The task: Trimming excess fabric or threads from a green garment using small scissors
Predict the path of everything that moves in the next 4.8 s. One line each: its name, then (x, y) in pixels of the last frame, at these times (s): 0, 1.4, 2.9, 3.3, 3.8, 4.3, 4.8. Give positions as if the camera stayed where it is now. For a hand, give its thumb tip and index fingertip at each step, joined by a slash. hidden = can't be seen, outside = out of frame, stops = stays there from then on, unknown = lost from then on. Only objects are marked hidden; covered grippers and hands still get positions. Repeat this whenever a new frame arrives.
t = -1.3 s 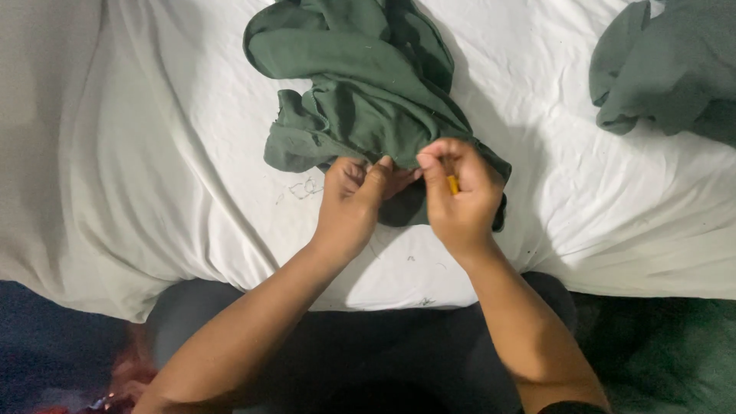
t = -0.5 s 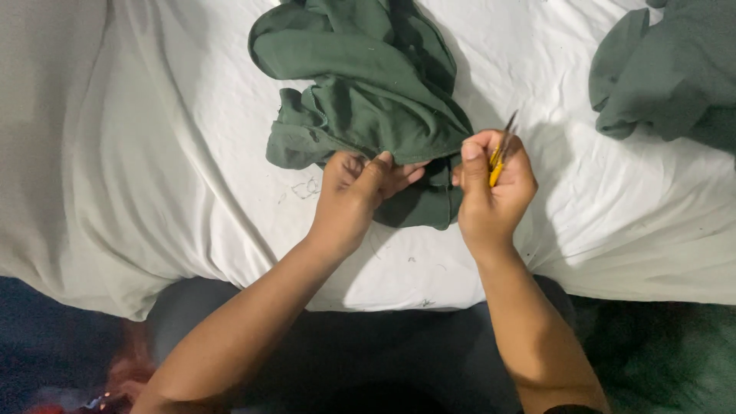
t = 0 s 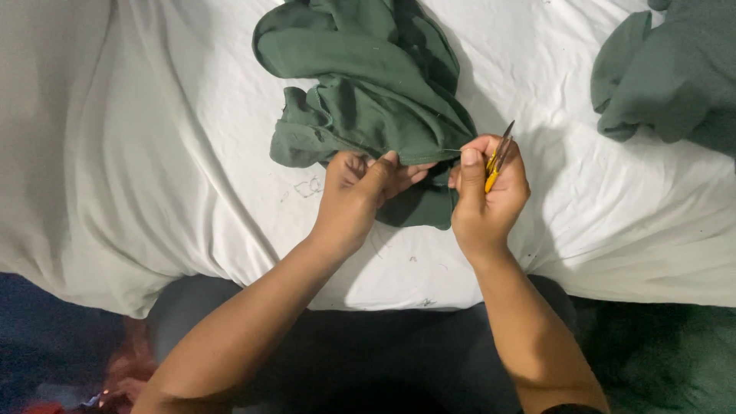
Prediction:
small yellow thread scissors: (497, 163) (419, 186) (424, 186) (456, 174) (465, 170) stops
left hand: (401, 149)/(406, 169) (370, 138)/(361, 152) (383, 135)/(385, 163) (414, 148)/(417, 176) (378, 140)/(371, 145) (391, 143)/(382, 147) (389, 142)/(380, 145)
right hand: (475, 149)/(466, 152) (438, 172)/(408, 206) (407, 197)/(422, 175) (435, 152)/(442, 149) (437, 151)/(451, 138) (428, 146)/(436, 139) (448, 150)/(445, 153)

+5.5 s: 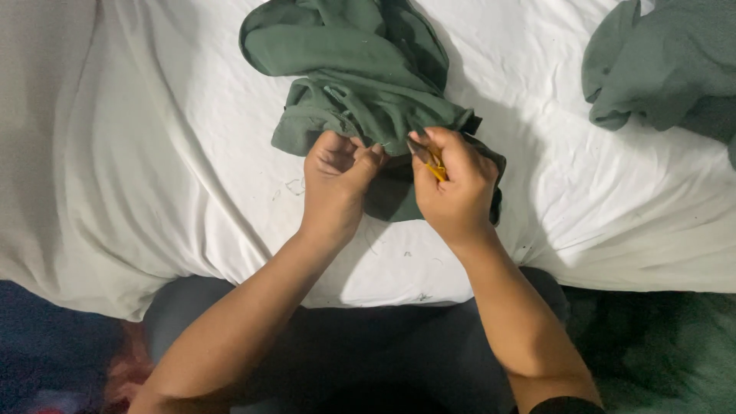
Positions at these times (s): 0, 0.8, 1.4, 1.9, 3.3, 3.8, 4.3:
small yellow thread scissors: (431, 161) (471, 143) (415, 154) (418, 152) (472, 164) (436, 167) (457, 151)
left hand: (380, 147)/(370, 147) (382, 139)/(371, 139) (360, 135)/(351, 128) (361, 135)/(352, 127) (390, 144)/(377, 145) (377, 130)/(370, 139) (368, 136)/(356, 148)
right hand: (414, 138)/(417, 136) (452, 130)/(447, 134) (408, 168)/(421, 144) (413, 162)/(419, 143) (451, 148)/(446, 154) (420, 142)/(422, 144) (440, 137)/(436, 131)

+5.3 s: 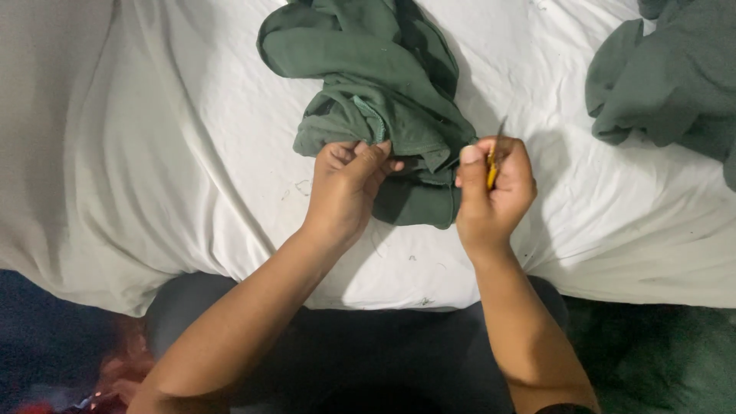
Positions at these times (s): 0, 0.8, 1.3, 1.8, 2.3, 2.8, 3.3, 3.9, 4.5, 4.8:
small yellow thread scissors: (495, 161) (436, 175) (469, 172) (475, 158) (459, 165) (425, 161) (432, 162) (429, 162) stops
left hand: (387, 147)/(382, 146) (416, 155)/(412, 156) (410, 152)/(411, 153) (418, 155)/(422, 162) (402, 145)/(404, 157) (399, 142)/(404, 149) (396, 142)/(402, 148) (398, 143)/(403, 150) stops
right hand: (473, 146)/(473, 149) (423, 154)/(429, 151) (451, 149)/(448, 154) (448, 145)/(441, 151) (454, 167)/(459, 143) (418, 171)/(431, 146) (424, 171)/(437, 145) (417, 172)/(433, 148) stops

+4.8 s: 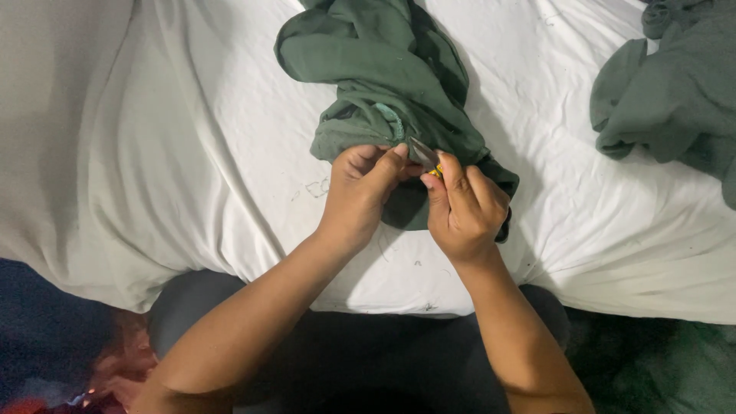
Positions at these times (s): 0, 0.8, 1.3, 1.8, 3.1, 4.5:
small yellow thread scissors: (432, 166) (444, 179) (447, 179) (463, 172) (431, 177) (448, 179)
left hand: (411, 143)/(413, 154) (424, 163)/(424, 176) (422, 160)/(422, 169) (403, 144)/(414, 158) (414, 145)/(424, 166) (416, 149)/(427, 173)
right hand: (427, 177)/(439, 155) (440, 155)/(437, 152) (431, 156)/(439, 150) (443, 154)/(442, 155) stops

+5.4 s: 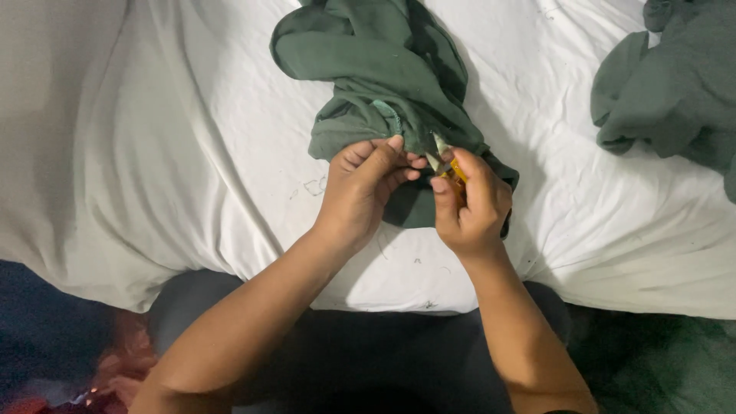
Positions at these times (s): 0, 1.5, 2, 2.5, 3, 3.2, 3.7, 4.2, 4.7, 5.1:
small yellow thread scissors: (447, 168) (441, 162) (440, 175) (460, 162) (490, 163) (451, 166) (468, 170) (468, 166) (481, 169) (461, 189)
left hand: (400, 140)/(409, 151) (394, 139)/(396, 153) (417, 157)/(415, 167) (414, 154)/(412, 162) (410, 151)/(410, 159) (414, 153)/(413, 162) (381, 122)/(365, 99) (389, 133)/(380, 113) (397, 177)/(390, 228) (394, 159)/(392, 91)
right hand: (435, 176)/(451, 149) (433, 170)/(446, 149) (432, 157)/(440, 149) (436, 149)/(450, 141) (454, 150)/(469, 138) (427, 155)/(436, 149) (441, 161)/(447, 158) (430, 160)/(451, 134) (460, 148)/(463, 143) (436, 167)/(436, 163)

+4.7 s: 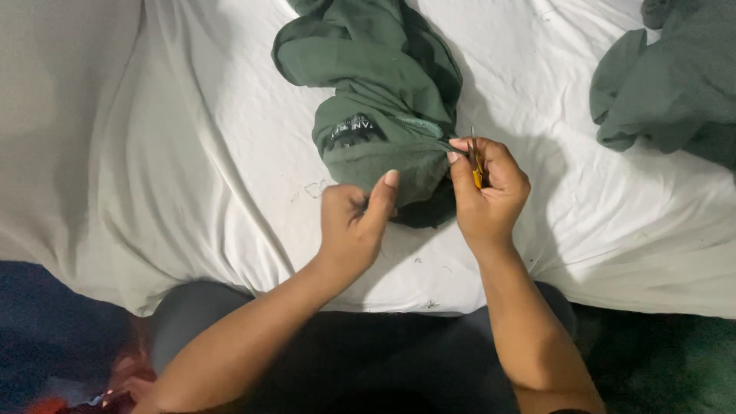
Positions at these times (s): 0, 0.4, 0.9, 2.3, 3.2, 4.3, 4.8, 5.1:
small yellow thread scissors: (476, 168) (456, 188) (478, 159) (468, 160) (493, 149) (461, 160) (485, 157) (458, 169)
left hand: (391, 177)/(387, 228) (387, 159)/(380, 93) (398, 154)/(399, 162) (419, 158)/(410, 141) (415, 153)/(412, 149) (405, 147)/(404, 146) (399, 143)/(401, 142) (409, 150)/(411, 147)
right hand: (455, 148)/(457, 143) (432, 167)/(431, 163) (447, 149)/(453, 150) (430, 154)/(443, 151) (466, 142)/(458, 151) (443, 152)/(451, 147) (465, 148)/(460, 153) (421, 167)/(449, 155)

